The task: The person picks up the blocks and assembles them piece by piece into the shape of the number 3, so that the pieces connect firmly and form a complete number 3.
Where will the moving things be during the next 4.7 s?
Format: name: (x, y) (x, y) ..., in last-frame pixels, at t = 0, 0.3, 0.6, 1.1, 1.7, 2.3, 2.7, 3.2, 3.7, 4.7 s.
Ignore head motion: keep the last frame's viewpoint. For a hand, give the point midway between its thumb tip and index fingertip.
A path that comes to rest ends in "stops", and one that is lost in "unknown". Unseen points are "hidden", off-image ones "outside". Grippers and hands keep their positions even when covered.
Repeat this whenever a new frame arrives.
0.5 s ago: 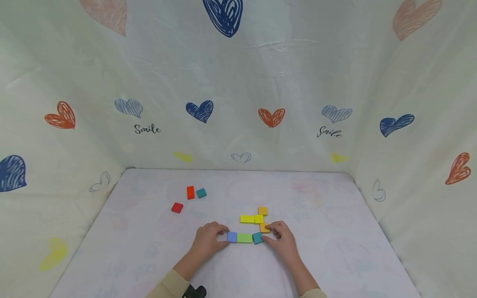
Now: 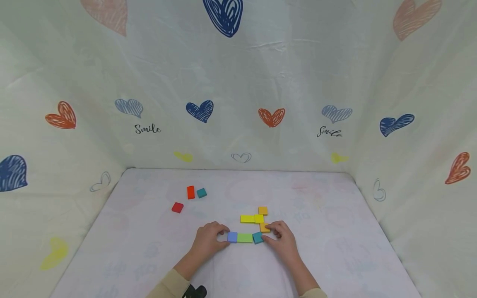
red square block: (177, 207) (177, 207) (177, 207) (177, 207) (177, 207) (177, 207) (177, 207) (178, 206) (181, 207) (211, 200)
left hand: (226, 241) (226, 240) (220, 232) (203, 217) (178, 211) (161, 218) (158, 220) (159, 220) (163, 218) (190, 210)
right hand: (262, 234) (262, 233) (260, 224) (233, 211) (202, 207) (180, 211) (176, 212) (176, 211) (180, 210) (211, 203)

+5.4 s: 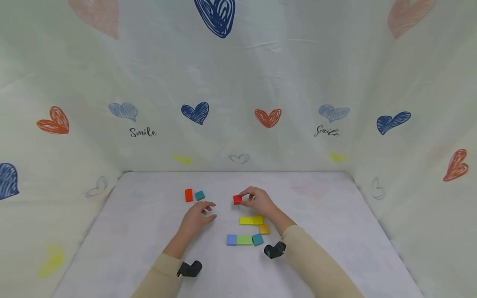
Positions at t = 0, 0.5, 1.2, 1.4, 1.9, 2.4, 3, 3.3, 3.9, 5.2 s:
red square block: (238, 199) (251, 200) (260, 200) stops
left hand: (212, 214) (227, 216) (235, 219) stops
right hand: (237, 201) (251, 202) (261, 202) stops

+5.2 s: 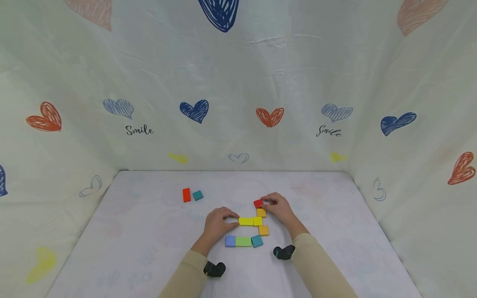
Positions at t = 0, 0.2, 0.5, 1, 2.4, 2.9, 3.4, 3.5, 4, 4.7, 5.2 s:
orange-red rectangular block: (186, 195) (186, 195) (186, 195) (186, 195) (186, 195) (187, 196) (187, 195) (186, 195) (185, 196) (188, 195) (209, 197)
left hand: (237, 223) (236, 223) (236, 223) (228, 218) (185, 200) (187, 199) (182, 199) (180, 200) (175, 202) (178, 199) (201, 201)
right hand: (260, 204) (260, 204) (260, 204) (257, 202) (223, 219) (220, 225) (221, 228) (221, 228) (223, 226) (232, 220) (246, 210)

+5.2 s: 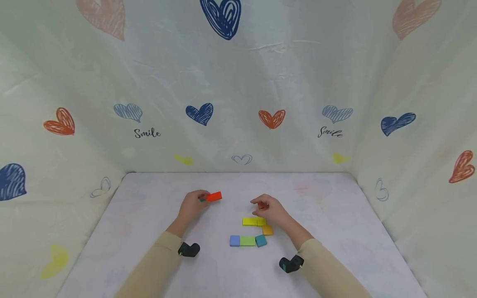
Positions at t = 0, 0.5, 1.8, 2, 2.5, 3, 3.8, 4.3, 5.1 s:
orange-red rectangular block: (214, 197) (232, 196) (245, 202) (245, 202) (245, 201) (247, 201) (249, 199) stops
left hand: (205, 201) (224, 201) (238, 205) (237, 204) (237, 204) (238, 204) (241, 201) stops
right hand: (249, 209) (259, 207) (264, 205) stops

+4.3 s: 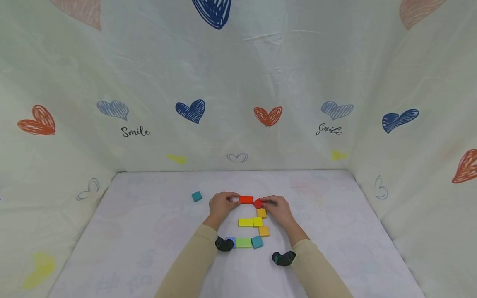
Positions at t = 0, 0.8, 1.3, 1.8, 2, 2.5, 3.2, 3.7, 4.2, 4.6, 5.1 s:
teal square block: (197, 196) (197, 196) (197, 196) (197, 196) (197, 196) (197, 196) (197, 196) (197, 196) (200, 197) (207, 196) (220, 196)
left hand: (237, 201) (237, 201) (231, 201) (212, 197) (206, 198) (194, 202) (191, 200) (191, 201) (194, 200) (202, 200) (215, 199)
right hand: (260, 204) (261, 204) (261, 201) (249, 199) (242, 202) (230, 209) (225, 219) (226, 222) (233, 217) (243, 210) (252, 208)

